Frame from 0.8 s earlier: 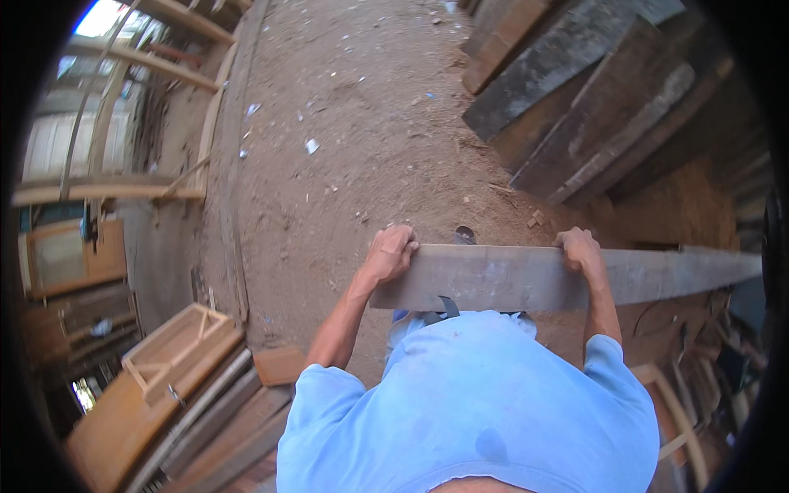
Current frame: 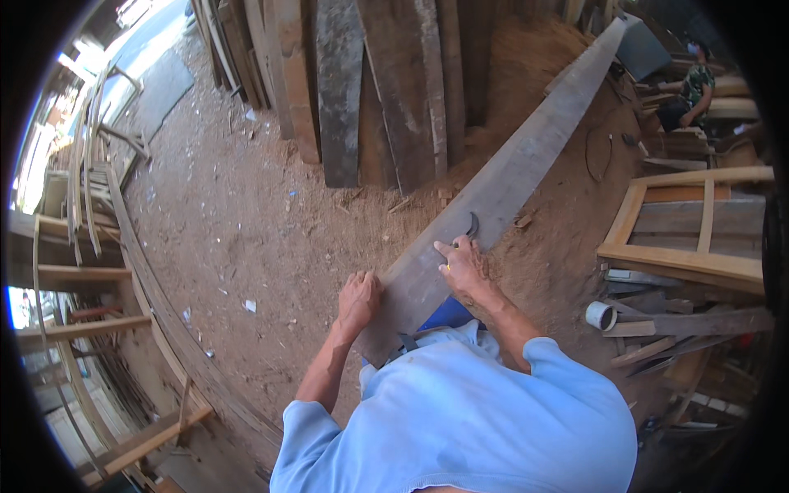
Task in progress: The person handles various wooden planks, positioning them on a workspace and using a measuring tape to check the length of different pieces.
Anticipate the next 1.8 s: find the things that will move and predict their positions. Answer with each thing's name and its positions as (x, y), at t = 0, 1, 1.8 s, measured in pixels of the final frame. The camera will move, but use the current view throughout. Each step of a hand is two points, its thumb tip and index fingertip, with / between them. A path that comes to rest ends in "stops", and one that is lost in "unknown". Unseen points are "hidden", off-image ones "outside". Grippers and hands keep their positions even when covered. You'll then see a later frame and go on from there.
long grey-brown wooden plank: (499, 194) (506, 181) (509, 170)
yellow and black tape measure: hidden (450, 305) (416, 287)
left hand: (378, 289)/(374, 286) (374, 311)/(359, 308) (365, 329)/(354, 311)
right hand: (443, 271)/(441, 245) (437, 289)/(435, 285) (427, 262)/(410, 266)

